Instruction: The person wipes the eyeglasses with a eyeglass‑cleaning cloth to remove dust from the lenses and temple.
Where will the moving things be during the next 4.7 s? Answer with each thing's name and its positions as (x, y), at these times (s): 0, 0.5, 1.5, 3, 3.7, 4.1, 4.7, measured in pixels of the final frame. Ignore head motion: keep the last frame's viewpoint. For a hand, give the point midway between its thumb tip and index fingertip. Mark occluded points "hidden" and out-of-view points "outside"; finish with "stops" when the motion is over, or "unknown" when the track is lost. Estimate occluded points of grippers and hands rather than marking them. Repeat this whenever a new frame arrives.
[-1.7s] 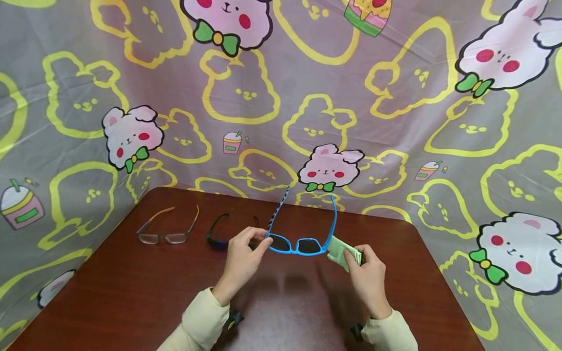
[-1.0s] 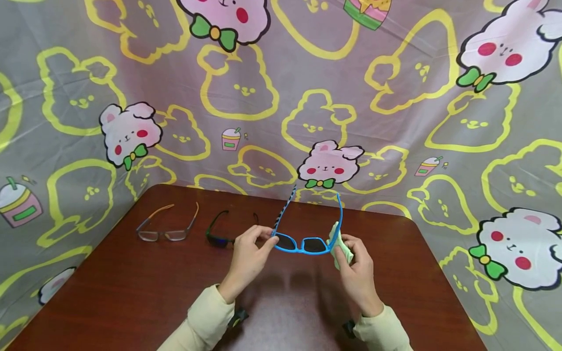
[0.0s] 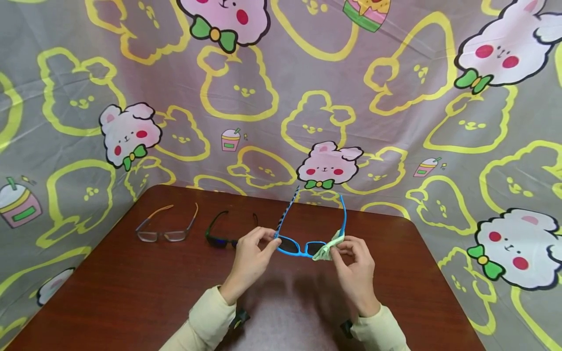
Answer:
blue sunglasses with a striped temple: (304, 245) (306, 246) (305, 249) (306, 255) stops
light green cleaning cloth: (328, 249) (330, 249) (328, 250) (333, 247) (342, 244) (344, 243) (346, 241)
left hand: (279, 238) (281, 239) (281, 241) (282, 250) stops
right hand: (334, 249) (334, 248) (331, 250) (337, 247) (346, 242) (349, 242) (351, 242)

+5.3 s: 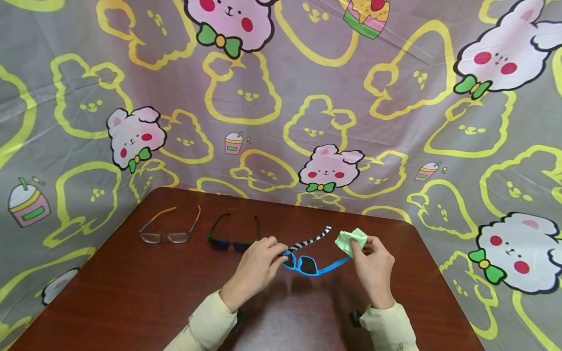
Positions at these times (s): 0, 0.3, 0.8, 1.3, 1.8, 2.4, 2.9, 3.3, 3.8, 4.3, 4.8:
blue sunglasses with a striped temple: (306, 261) (300, 268) (294, 268) (291, 272) (290, 278) (290, 282) (289, 281) (289, 286) (290, 290) (289, 286) (289, 285)
light green cleaning cloth: (350, 241) (359, 236) (342, 243) (321, 249) (311, 250) (305, 253) stops
left hand: (288, 257) (285, 254) (286, 248) (291, 252) (296, 257) stops
right hand: (357, 241) (364, 236) (347, 244) (324, 251) (313, 253) (306, 254) (304, 254) (305, 255) (305, 257) (308, 254) (309, 254)

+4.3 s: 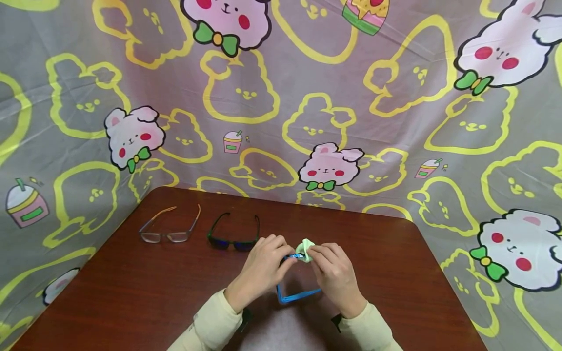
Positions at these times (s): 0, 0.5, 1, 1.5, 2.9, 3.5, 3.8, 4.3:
light green cleaning cloth: (305, 250) (305, 249) (306, 249) (310, 248) (318, 247) (320, 251) (321, 254) (325, 257)
right hand: (308, 253) (308, 253) (310, 252) (314, 251) (324, 248) (326, 250) (328, 253) (329, 256)

